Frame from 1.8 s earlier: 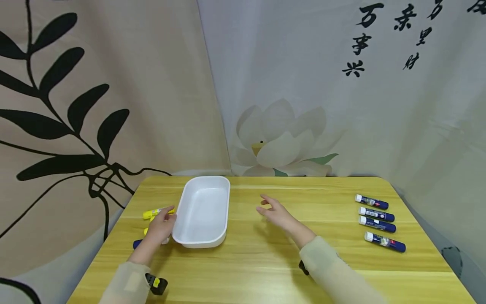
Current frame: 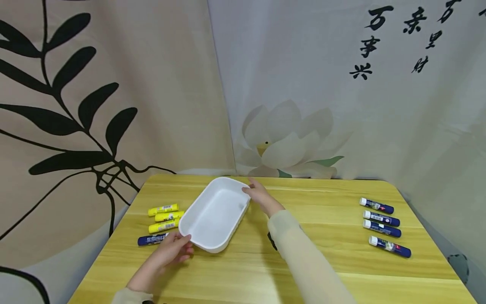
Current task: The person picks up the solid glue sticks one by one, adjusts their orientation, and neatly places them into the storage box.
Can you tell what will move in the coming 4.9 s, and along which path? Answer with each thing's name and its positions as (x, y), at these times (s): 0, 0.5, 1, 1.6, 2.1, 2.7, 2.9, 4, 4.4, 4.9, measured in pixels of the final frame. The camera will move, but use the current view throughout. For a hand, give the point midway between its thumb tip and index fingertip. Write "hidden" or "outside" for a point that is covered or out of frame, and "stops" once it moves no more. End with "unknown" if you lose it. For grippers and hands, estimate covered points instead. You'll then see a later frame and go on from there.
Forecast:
white plastic storage box: (216, 215) (231, 210) (248, 209) (270, 214) (275, 217) stops
blue glue stick with white base: (390, 247) (390, 247) (390, 247) (390, 247) (390, 247) (390, 247) (390, 247) (387, 246) (376, 237) (350, 222)
left hand: (185, 237) (190, 218) (206, 206) (227, 205) (232, 206) stops
right hand: (241, 183) (258, 187) (280, 197) (305, 209) (310, 213) (309, 212) (311, 212) (374, 243) (362, 233) (340, 218)

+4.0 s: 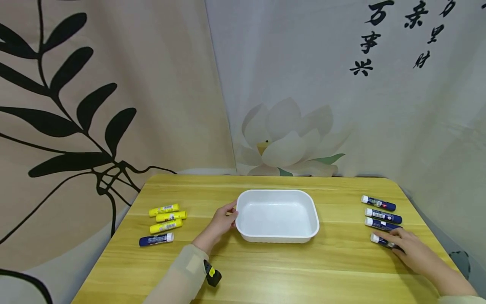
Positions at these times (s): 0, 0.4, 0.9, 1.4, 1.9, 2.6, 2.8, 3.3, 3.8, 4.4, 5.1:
blue glue stick with white base: (390, 244) (378, 235) (352, 220) (333, 213) (314, 208) (265, 215) (258, 217) (250, 219) (246, 219) stops
right hand: (376, 241) (364, 231) (342, 217) (325, 204) (310, 199) (260, 208) (252, 210) (243, 213) (241, 214) (263, 210) (315, 205)

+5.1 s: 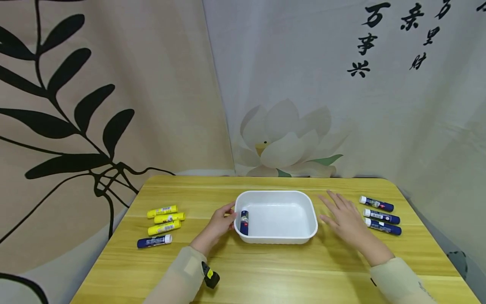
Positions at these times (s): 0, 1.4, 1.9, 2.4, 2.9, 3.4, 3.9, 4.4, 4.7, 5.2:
blue glue stick with white base: (383, 226) (379, 229) (366, 219) (337, 206) (315, 202) (288, 209) (266, 219) (255, 222) stops
right hand: (314, 205) (369, 225) (354, 214) (329, 203) (309, 194) (285, 201) (261, 212) (250, 217) (247, 216) (250, 211)

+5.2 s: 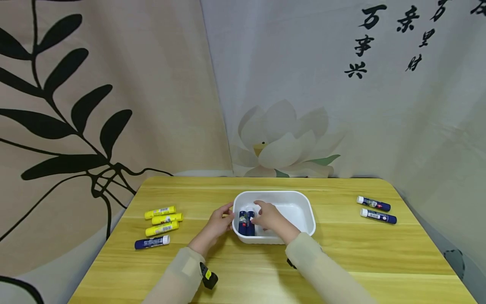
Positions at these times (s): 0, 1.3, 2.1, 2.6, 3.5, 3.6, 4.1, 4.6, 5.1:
blue glue stick with white base: (379, 217) (379, 217) (377, 217) (374, 214) (341, 201) (336, 202) (314, 202) (284, 212) (263, 221)
right hand: (248, 211) (333, 204) (365, 213) (363, 209) (333, 194) (329, 193) (309, 193) (278, 202) (257, 215)

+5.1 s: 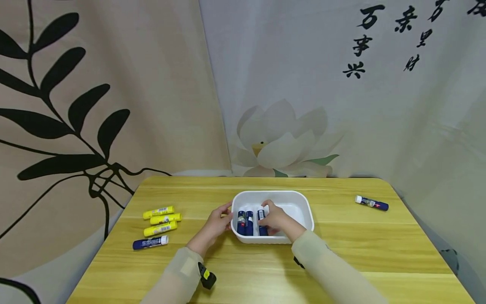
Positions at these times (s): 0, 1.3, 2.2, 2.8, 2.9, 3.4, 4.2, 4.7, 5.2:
blue glue stick with white base: (372, 203) (372, 203) (372, 203) (368, 205) (367, 204) (344, 194) (283, 217) (266, 221) (265, 222)
right hand: (255, 214) (281, 206) (352, 195) (358, 200) (357, 198) (334, 188) (275, 208) (258, 215) (266, 207)

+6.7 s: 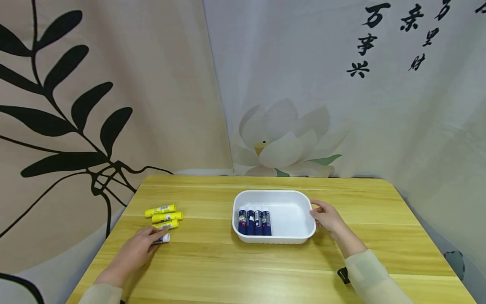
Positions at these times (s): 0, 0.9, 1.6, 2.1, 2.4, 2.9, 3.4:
blue glue stick with white base: (154, 241) (199, 218) (235, 200) (264, 209) (276, 217) (276, 221) (275, 222)
left hand: (161, 238) (198, 208) (229, 193) (261, 199) (273, 206) (272, 213) (267, 205)

